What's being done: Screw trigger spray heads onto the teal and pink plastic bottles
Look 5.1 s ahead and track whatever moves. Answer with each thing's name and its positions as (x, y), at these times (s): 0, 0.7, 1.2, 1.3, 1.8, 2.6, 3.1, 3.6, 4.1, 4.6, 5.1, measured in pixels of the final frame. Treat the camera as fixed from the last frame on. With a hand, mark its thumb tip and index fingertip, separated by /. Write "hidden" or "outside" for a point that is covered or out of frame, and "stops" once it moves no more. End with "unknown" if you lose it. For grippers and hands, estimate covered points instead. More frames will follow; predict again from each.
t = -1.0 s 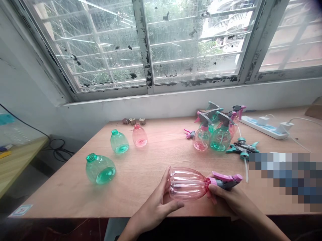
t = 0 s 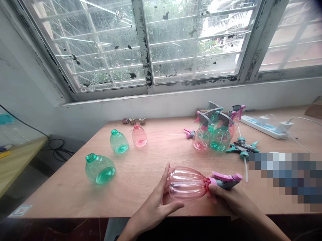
pink plastic bottle: (187, 183) (187, 184) (187, 185) (187, 186) (191, 186) (191, 194) (199, 188) (215, 149) (214, 152) stops
pink and grey spray head: (225, 181) (225, 182) (227, 184) (227, 185) (231, 182) (231, 184) (235, 177) (223, 131) (218, 129) stops
teal plastic bottle: (100, 169) (100, 169) (100, 169) (100, 169) (100, 169) (100, 169) (100, 169) (100, 169) (100, 169) (101, 166) (154, 176)
left hand: (182, 206)/(167, 164) (183, 207)/(168, 165) (184, 210)/(167, 165) (183, 209)/(167, 167) (180, 202)/(171, 167) (189, 223)/(177, 173) (194, 223)/(177, 168) (187, 210)/(182, 174) (189, 213)/(186, 179) (114, 158)/(88, 150) (161, 179)/(151, 161)
right hand: (207, 184)/(211, 198) (207, 185)/(210, 198) (207, 182)/(212, 202) (206, 184)/(211, 203) (213, 177)/(214, 199) (212, 179)/(207, 193) (222, 186)/(226, 196) (222, 140)/(230, 141) (218, 143)/(229, 135) (241, 153)/(246, 150) (232, 154)/(232, 146)

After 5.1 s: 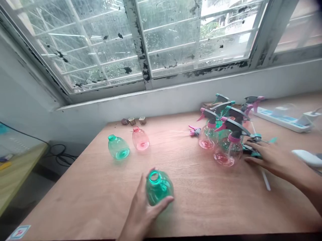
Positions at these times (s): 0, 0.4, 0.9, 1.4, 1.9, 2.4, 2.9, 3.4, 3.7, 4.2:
teal plastic bottle: (159, 187) (199, 200) (203, 195) (205, 198) (200, 193) (203, 198) stops
teal and grey spray head: (253, 153) (265, 184) outside outside (258, 192) (263, 202) (263, 201) (267, 206) (264, 205) (261, 203)
left hand: (168, 193)/(154, 170) (215, 236)/(191, 179) (204, 220)/(195, 182) (203, 226)/(199, 187) (202, 221)/(184, 178) (204, 229)/(186, 178) stops
right hand: (246, 155)/(245, 145) (250, 183)/(259, 179) (296, 178)/(315, 163) (289, 163)/outside (226, 192)/(227, 180) (230, 194)/(227, 188) (230, 193)/(227, 187) (233, 194)/(227, 190) (232, 194)/(227, 186) (231, 193)/(230, 190)

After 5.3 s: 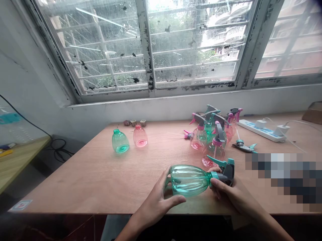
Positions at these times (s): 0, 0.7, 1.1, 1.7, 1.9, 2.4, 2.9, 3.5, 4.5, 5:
left hand: (186, 200)/(177, 166) (185, 201)/(172, 162) (187, 197)/(180, 168) (188, 202)/(180, 167) (186, 202)/(171, 162) (186, 201)/(171, 160) (186, 203)/(173, 163) stops
right hand: (211, 176)/(210, 178) (212, 174)/(210, 174) (211, 175)/(210, 177) (211, 176)/(213, 180) (211, 174)/(214, 183) (210, 177)/(215, 187) (211, 175)/(217, 189) (212, 173)/(211, 177) stops

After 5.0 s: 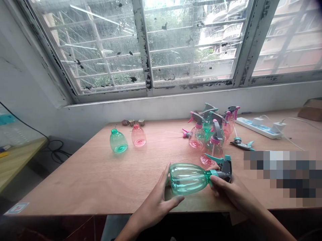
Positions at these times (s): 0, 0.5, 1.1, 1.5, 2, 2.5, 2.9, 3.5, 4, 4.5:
left hand: (183, 197)/(172, 162) (184, 199)/(172, 163) (185, 202)/(172, 163) (186, 205)/(169, 162) (186, 205)/(166, 160) (185, 202)/(168, 160) (185, 202)/(168, 162) unknown
right hand: (211, 174)/(209, 174) (208, 177)/(208, 177) (209, 176)/(209, 177) (208, 177)/(209, 178) (209, 177)/(210, 178) (209, 176)/(212, 180) (209, 175)/(210, 178) (209, 175)/(212, 182) (210, 174)/(214, 184) (209, 175)/(212, 180)

